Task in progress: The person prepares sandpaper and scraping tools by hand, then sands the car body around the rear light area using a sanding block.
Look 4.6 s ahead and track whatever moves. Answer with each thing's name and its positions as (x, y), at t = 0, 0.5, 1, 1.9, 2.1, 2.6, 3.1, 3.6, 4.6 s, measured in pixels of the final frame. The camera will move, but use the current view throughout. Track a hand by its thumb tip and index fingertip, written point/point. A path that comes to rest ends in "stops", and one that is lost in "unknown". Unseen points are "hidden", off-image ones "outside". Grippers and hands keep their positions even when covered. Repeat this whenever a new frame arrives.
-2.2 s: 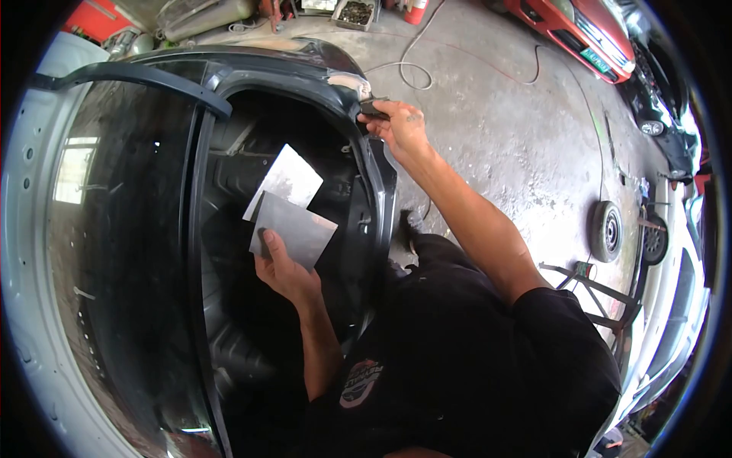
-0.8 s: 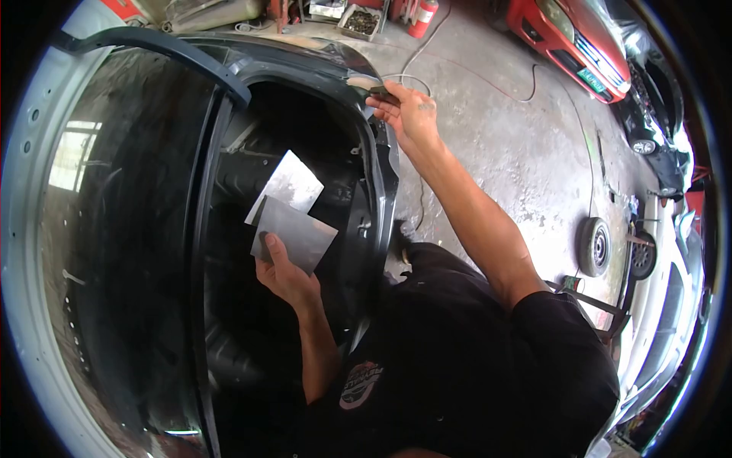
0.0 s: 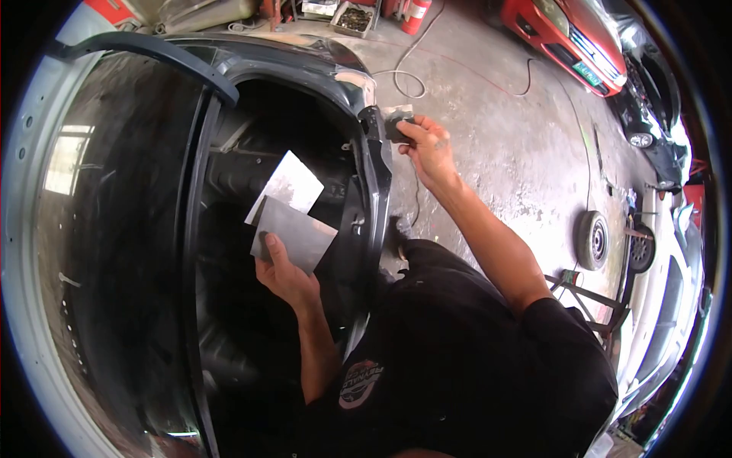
square metal filler scraper: (294, 235) (298, 233) (294, 233) (280, 241) (278, 243) (275, 246) (277, 247) (288, 250) (354, 249)
square metal filler scraper: (287, 185) (293, 183) (289, 184) (273, 193) (271, 195) (267, 199) (269, 198) (280, 203) (322, 220)
small black-handled putty spreader: (398, 124) (380, 117) (377, 113) (373, 104) (371, 104) (367, 97) (367, 92) (435, 107) (375, 37)
left hand: (266, 236)/(271, 222) (270, 233)/(275, 220) (267, 233)/(272, 222) (253, 242)/(260, 231) (251, 244)/(257, 233) (249, 247)/(256, 236) (250, 247)/(256, 236) (261, 253)/(266, 239) (333, 264)/(327, 254)
right hand: (403, 122)/(400, 119) (384, 116)/(381, 115) (381, 108)/(379, 107) (377, 97)/(375, 97) (375, 96)/(372, 96) (368, 93)/(363, 97) (362, 93)/(359, 95) (448, 106)/(437, 99) (395, 48)/(377, 50)

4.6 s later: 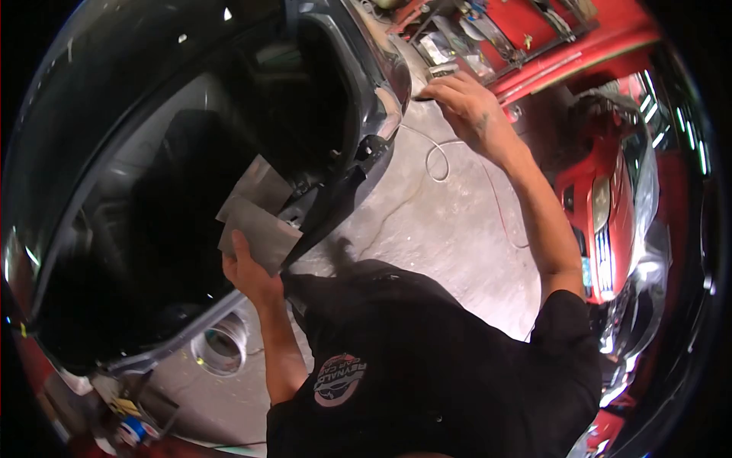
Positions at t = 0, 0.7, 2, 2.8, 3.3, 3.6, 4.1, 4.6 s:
square metal filler scraper: (261, 236) (299, 234) (325, 202) (354, 255) stops
square metal filler scraper: (257, 189) (283, 182) (291, 153) (315, 237) (313, 234) (312, 239) stops
small black-handled putty spreader: (436, 80) (358, 143) (358, 169) (375, 85) (377, 84) (378, 77) (375, 79) (378, 84)
left hand: (233, 231)/(237, 220) (267, 245)/(270, 224) (308, 214)/(301, 202) (345, 277)/(339, 268) (342, 275)/(336, 268) (341, 279)/(336, 270) stops
right hand: (443, 104)/(427, 91) (387, 147)/(362, 134) (391, 155)/(368, 166) (383, 70)/(371, 84) (387, 70)/(375, 84) (385, 59)/(376, 74) (380, 62)/(369, 79) (384, 68)/(372, 81)

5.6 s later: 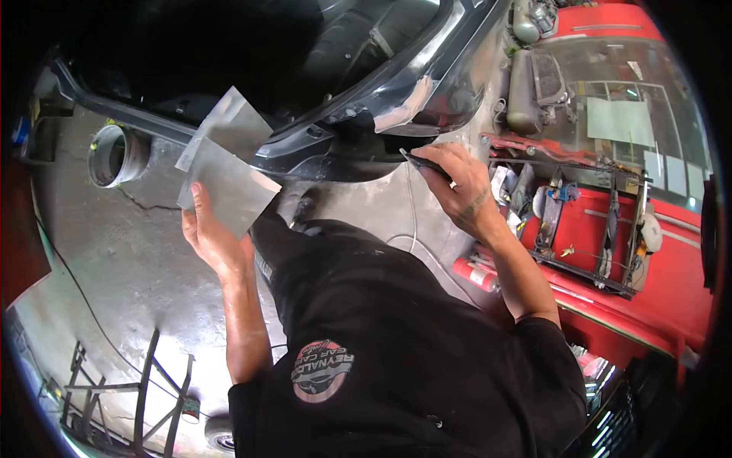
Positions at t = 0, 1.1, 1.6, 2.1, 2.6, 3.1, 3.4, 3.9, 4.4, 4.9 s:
square metal filler scraper: (229, 188) (111, 231) (131, 243) (133, 222) (221, 244) (170, 262) (133, 262) (52, 284) (22, 268) hidden
square metal filler scraper: (230, 126) (108, 157) (140, 171) (152, 145) (255, 164) (175, 174) (127, 188) (34, 237) hidden hidden
small black-handled putty spreader: (421, 164) (129, 255) (119, 238) (208, 250) (263, 259) (281, 237) (235, 251) (72, 255) hidden hidden
left hand: (193, 185)/(203, 177) (85, 226)/(102, 209) (101, 219)/(124, 205) (102, 203)/(127, 181) (180, 222)/(204, 196) (130, 257)/(144, 226) (93, 266)/(109, 244) (33, 290)/(41, 272) unknown
right hand: (428, 170)/(420, 153) (162, 272)/(122, 269) (131, 254)/(114, 228) (212, 261)/(208, 238) (284, 267)/(281, 255) (295, 246)/(295, 225) (241, 259)/(240, 237) (73, 260)/(73, 242) unknown

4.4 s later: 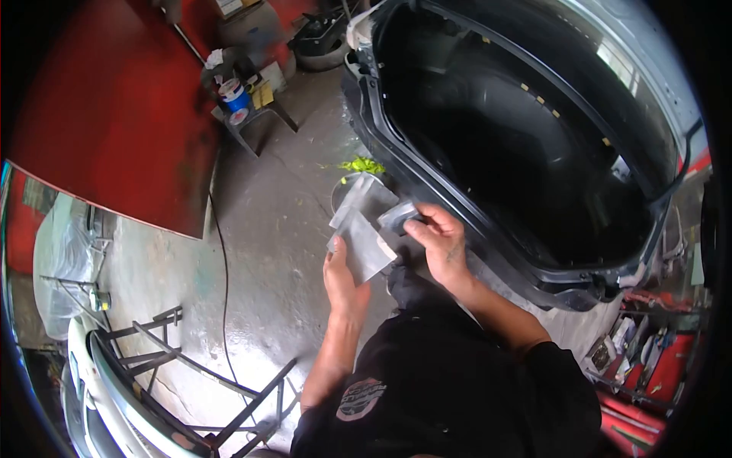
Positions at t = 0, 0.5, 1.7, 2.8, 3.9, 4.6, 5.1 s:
square metal filler scraper: (363, 246) (281, 160) (264, 129) hidden hidden hidden hidden
square metal filler scraper: (366, 198) (278, 125) (283, 127) hidden hidden hidden hidden
small black-handled putty spreader: (401, 219) (343, 141) (319, 72) (333, 54) (338, 53) (346, 62) (343, 63)
left hand: (337, 236)/(352, 228) (256, 154)/(267, 151) (263, 119)/(267, 124) unknown
right hand: (409, 226)/(408, 208) (346, 144)/(344, 137) (321, 73)/(339, 66) (330, 58)/(352, 53) (339, 57)/(357, 51) (353, 67)/(362, 54) (346, 65)/(359, 53)

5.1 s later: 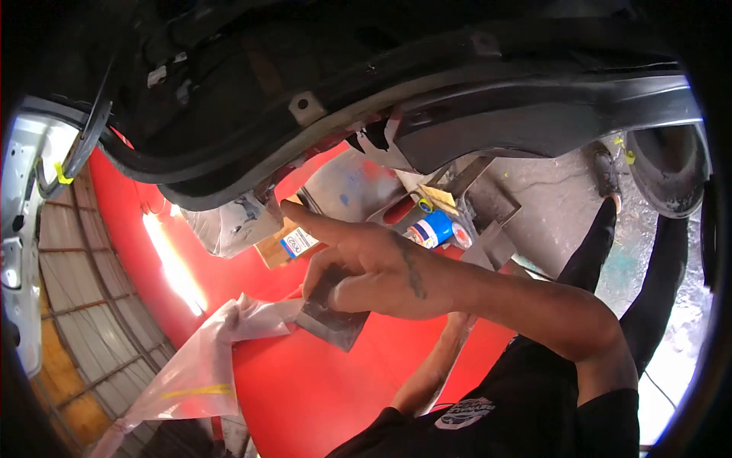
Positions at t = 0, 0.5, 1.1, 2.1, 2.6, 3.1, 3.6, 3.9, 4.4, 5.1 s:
square metal filler scraper: hidden hidden hidden (474, 278) (435, 261) (385, 310) (365, 341) (345, 310) (321, 299) (318, 289)
square metal filler scraper: hidden hidden hidden hidden (439, 226) (370, 290) (337, 324) (322, 286) (292, 263) (285, 278)
small black-handled putty spreader: (333, 310) (292, 320) (360, 293) (410, 278) (428, 316) (383, 375) (371, 350) (349, 330) (319, 298) (287, 263)
right hand: (341, 297)/(294, 203) (295, 304)/(254, 217) (372, 284)/(320, 214) (422, 287)/(394, 238) (431, 325)/(433, 297) (379, 389)/(381, 365) (363, 352)/(372, 331) (336, 293)/(351, 277) (280, 280)/(293, 258) (268, 282)/(279, 258)

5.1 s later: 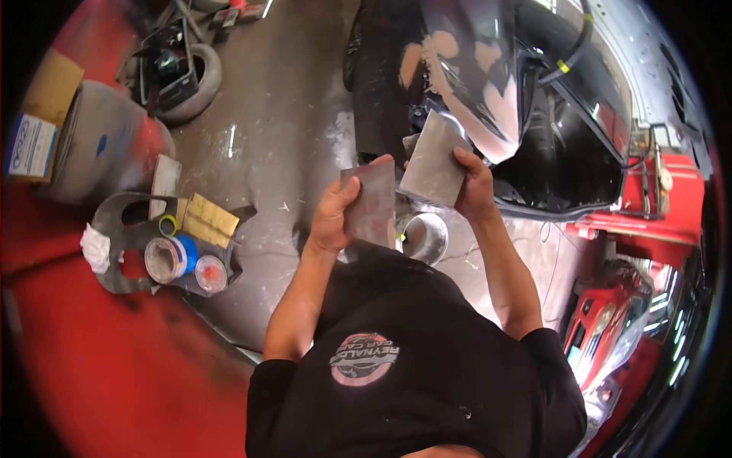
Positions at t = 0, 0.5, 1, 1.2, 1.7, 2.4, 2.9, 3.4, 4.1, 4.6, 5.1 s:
square metal filler scraper: (369, 204) (276, 221) (291, 181) (287, 175) (269, 170) (263, 142) (251, 158) (243, 160) (284, 189) (248, 146) (261, 176)
square metal filler scraper: (436, 160) (365, 159) (331, 154) (331, 158) (325, 197) (284, 200) (275, 191) (282, 187) (290, 128) (266, 171) (272, 164)
left hand: (354, 176)/(380, 164) (254, 211)/(264, 197) (276, 173)/(275, 166) (273, 165)/(269, 161) (264, 152)/(267, 160) (227, 153)/(246, 139) (214, 169)/(228, 151) (206, 169)/(219, 157) (249, 171)/(255, 162) (228, 161)/(254, 148) (245, 179)/(263, 172)
right hand: (455, 150)/(424, 137) (374, 167)/(369, 158) (333, 168)/(328, 152) (332, 170)/(323, 156) (320, 193)/(323, 197) (322, 206)/(298, 182) (311, 206)/(284, 181) (317, 196)/(282, 175) (327, 137)/(293, 119) (289, 176)/(278, 155) (290, 153)/(278, 136)

